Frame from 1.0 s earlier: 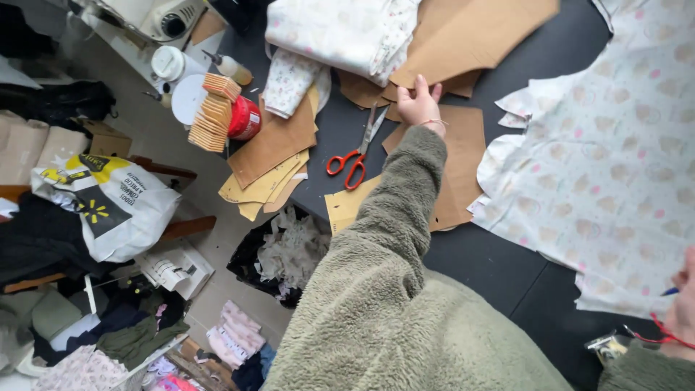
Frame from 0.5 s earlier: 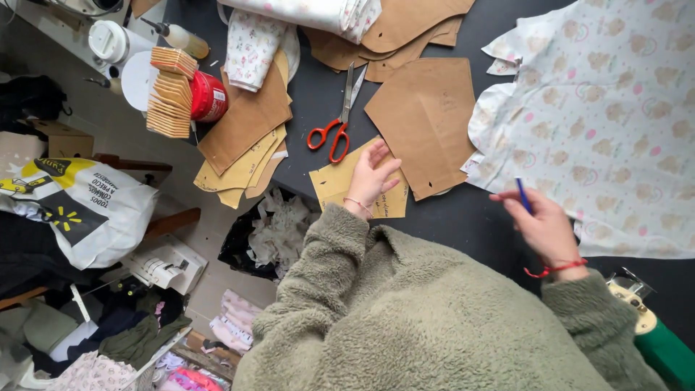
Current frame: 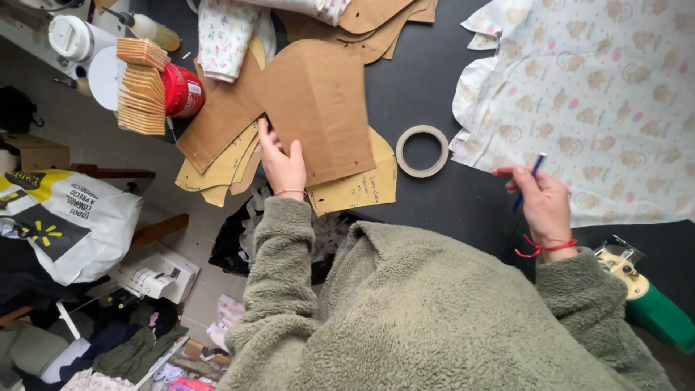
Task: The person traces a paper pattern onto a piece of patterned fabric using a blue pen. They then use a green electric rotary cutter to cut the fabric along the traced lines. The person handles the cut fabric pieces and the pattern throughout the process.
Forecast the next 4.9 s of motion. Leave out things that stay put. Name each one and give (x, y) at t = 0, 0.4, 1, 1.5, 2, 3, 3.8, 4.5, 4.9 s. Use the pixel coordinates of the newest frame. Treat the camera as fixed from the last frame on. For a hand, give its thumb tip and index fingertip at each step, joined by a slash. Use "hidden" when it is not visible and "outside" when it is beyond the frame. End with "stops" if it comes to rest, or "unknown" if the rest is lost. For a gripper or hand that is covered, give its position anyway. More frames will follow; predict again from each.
brown paper sleeve pattern: (317, 109) (290, 103) stops
roll of masking tape: (421, 151) (419, 142) (455, 215) (453, 213) (440, 198) (439, 197) (382, 125) stops
blue pen: (528, 182) (578, 189) (544, 207) (540, 206) (510, 246) (475, 231) (679, 215) (649, 318) (650, 325)
green electric rotary cutter: (646, 299) (646, 299) (646, 299) (646, 299) (646, 299) (646, 299) (646, 299) (646, 299) outside
left hand: (302, 142)/(274, 119) (450, 165)/(432, 151) (455, 223)/(448, 218) (453, 222)/(445, 216) (450, 209)/(441, 205) (452, 193)/(448, 189) (524, 188)/(549, 175) (644, 199)/(670, 192) (642, 210)/(674, 193)
right hand: (517, 172)/(502, 174) (563, 179)/(567, 181) (477, 190)/(487, 204) (472, 188)/(479, 202) (478, 194)/(477, 185) (464, 196)/(469, 192) (675, 196)/(659, 190) (660, 317)/(667, 324) (622, 322)/(649, 306)

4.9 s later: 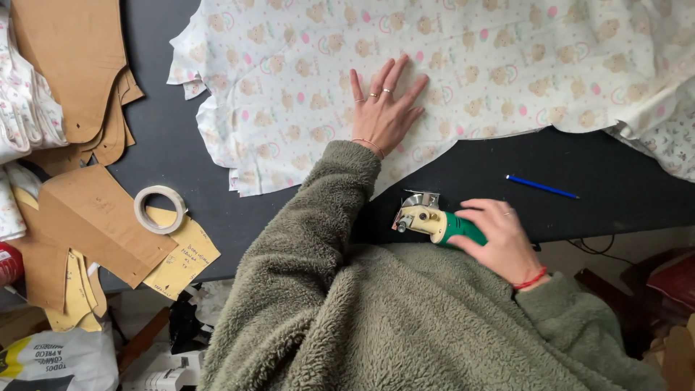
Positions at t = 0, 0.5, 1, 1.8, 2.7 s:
green electric rotary cutter: (447, 226) (476, 218) (468, 203) (466, 176) (495, 139)
left hand: (421, 109)/(425, 78) (418, 119)/(409, 79) (408, 154)/(422, 133) (405, 155)/(419, 141) (406, 153)/(415, 142)
right hand: (457, 236)/(465, 206) (467, 237)/(481, 211) (445, 205)/(455, 195) (438, 172)/(447, 171) (477, 154)/(483, 132)

